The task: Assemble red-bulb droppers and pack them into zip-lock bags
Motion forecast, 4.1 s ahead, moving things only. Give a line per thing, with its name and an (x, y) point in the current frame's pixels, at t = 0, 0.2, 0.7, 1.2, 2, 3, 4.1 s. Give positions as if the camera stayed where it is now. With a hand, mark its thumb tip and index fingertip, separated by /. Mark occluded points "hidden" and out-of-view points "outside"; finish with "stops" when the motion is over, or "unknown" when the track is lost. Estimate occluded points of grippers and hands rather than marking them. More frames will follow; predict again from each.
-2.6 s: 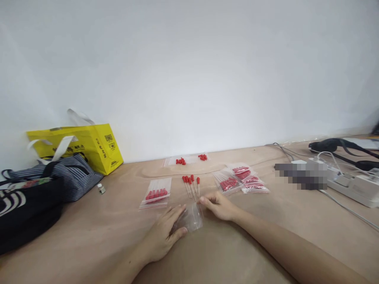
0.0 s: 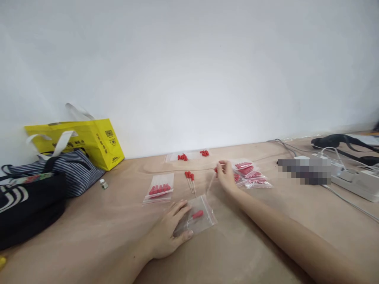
red-bulb dropper: (211, 181) (224, 192) (223, 193) (200, 209) (196, 212) stops
red-bulb dropper: (194, 184) (194, 184) (194, 184) (194, 184) (192, 182) (203, 208) (195, 210)
right hand: (217, 163)/(217, 163) (235, 174)/(235, 173) (234, 176)/(235, 179) (207, 201)/(209, 201) (189, 176)/(191, 177) (214, 204)/(217, 205) unknown

